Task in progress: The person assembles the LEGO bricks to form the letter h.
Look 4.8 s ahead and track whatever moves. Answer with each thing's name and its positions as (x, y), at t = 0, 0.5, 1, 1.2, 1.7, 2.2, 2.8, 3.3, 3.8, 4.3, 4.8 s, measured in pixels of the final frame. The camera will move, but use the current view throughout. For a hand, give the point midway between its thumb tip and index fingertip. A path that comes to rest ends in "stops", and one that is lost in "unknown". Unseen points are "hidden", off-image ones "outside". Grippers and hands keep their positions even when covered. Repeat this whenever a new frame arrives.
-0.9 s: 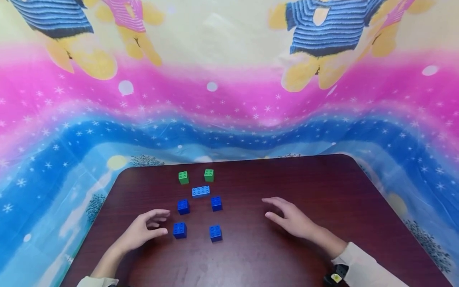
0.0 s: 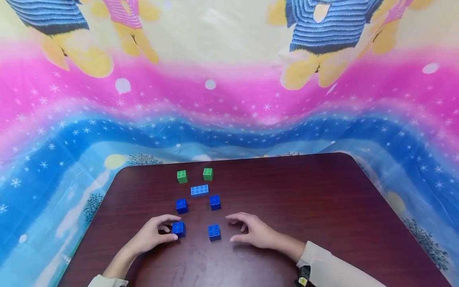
blue square LEGO brick: (179, 230) (180, 229) (180, 229) (180, 229) (181, 230) (183, 230) (190, 230) (201, 229) (212, 229) (217, 230) (217, 230)
blue square LEGO brick: (214, 232) (214, 232) (213, 231) (214, 231) (216, 231) (221, 229) (228, 224) (228, 223) (223, 220) stops
left hand: (181, 228) (182, 230) (182, 230) (182, 230) (184, 231) (184, 231) (191, 231) (203, 231) (215, 230) (220, 230) (221, 230)
right hand: (230, 230) (219, 233) (214, 233) (213, 233) (215, 232) (220, 230) (228, 224) (228, 223) (222, 221) (220, 222) (219, 222)

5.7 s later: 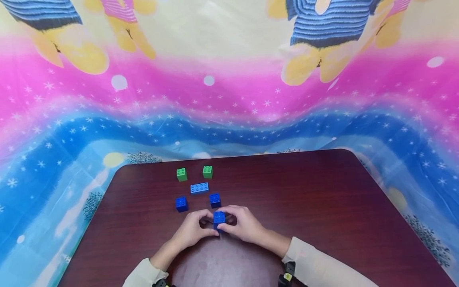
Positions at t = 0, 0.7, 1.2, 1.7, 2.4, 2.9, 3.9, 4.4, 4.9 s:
blue square LEGO brick: (217, 228) (217, 228) (216, 229) (215, 229) (216, 229) (216, 229) (217, 228) (232, 224) (247, 220)
blue square LEGO brick: (219, 218) (219, 218) (218, 219) (217, 219) (217, 219) (217, 220) (217, 219) (232, 215) (247, 212)
left hand: (221, 228) (220, 228) (220, 228) (219, 228) (219, 228) (220, 229) (220, 227) (218, 225) (206, 216)
right hand: (218, 220) (217, 220) (218, 221) (217, 221) (217, 222) (218, 222) (219, 223) (233, 218) (248, 214)

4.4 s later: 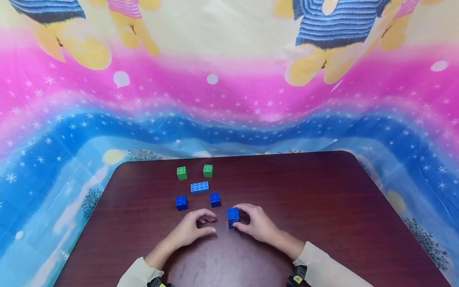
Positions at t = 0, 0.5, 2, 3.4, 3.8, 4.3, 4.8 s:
blue square LEGO brick: (232, 224) (247, 220) (259, 217) stops
blue square LEGO brick: (233, 214) (248, 212) (260, 208) stops
left hand: (218, 224) (207, 216) (180, 202) stops
right hand: (234, 218) (249, 214) (262, 212) (246, 199) (229, 202) (220, 204) (221, 199)

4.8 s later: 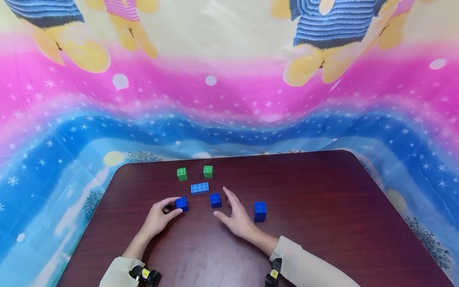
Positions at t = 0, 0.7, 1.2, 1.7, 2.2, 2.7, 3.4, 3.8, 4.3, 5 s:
blue square LEGO brick: (182, 204) (182, 204) (182, 205) (182, 205) (182, 205) (183, 207) (188, 213) (195, 217) (203, 220) (208, 224)
blue square LEGO brick: (215, 200) (215, 200) (214, 202) (214, 203) (214, 204) (217, 206) (217, 210) (216, 211) (212, 213) (208, 215)
left hand: (183, 205) (183, 205) (183, 205) (183, 205) (182, 206) (183, 208) (189, 214) (197, 218) (206, 221) (210, 224)
right hand: (220, 200) (219, 197) (217, 199) (216, 201) (216, 201) (219, 203) (219, 208) (218, 210) (213, 212) (210, 215)

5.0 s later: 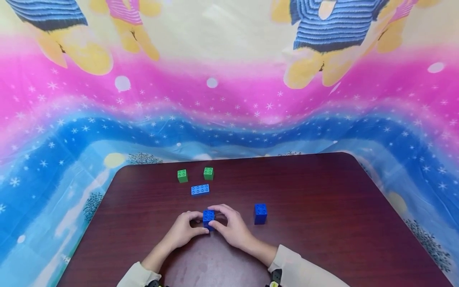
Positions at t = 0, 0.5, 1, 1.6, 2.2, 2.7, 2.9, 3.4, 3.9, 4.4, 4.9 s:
right hand: (210, 216) (209, 216) (209, 215) (209, 218) (209, 219) (209, 219) (209, 219) (210, 220) (210, 221) (217, 220) (245, 210)

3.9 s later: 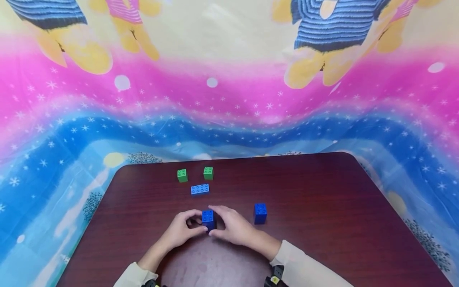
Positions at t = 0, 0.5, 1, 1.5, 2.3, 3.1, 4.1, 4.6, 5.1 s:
blue square LEGO brick: (209, 226) (209, 226) (210, 226) (211, 226) (220, 224) (231, 218) stops
blue square LEGO brick: (208, 217) (208, 217) (208, 217) (209, 217) (219, 214) (230, 208) stops
left hand: (209, 224) (209, 224) (209, 224) (211, 224) (220, 222) (231, 215) (228, 213) (209, 203) (190, 194)
right hand: (210, 221) (217, 219) (246, 210) (262, 209) (262, 214) (259, 208) stops

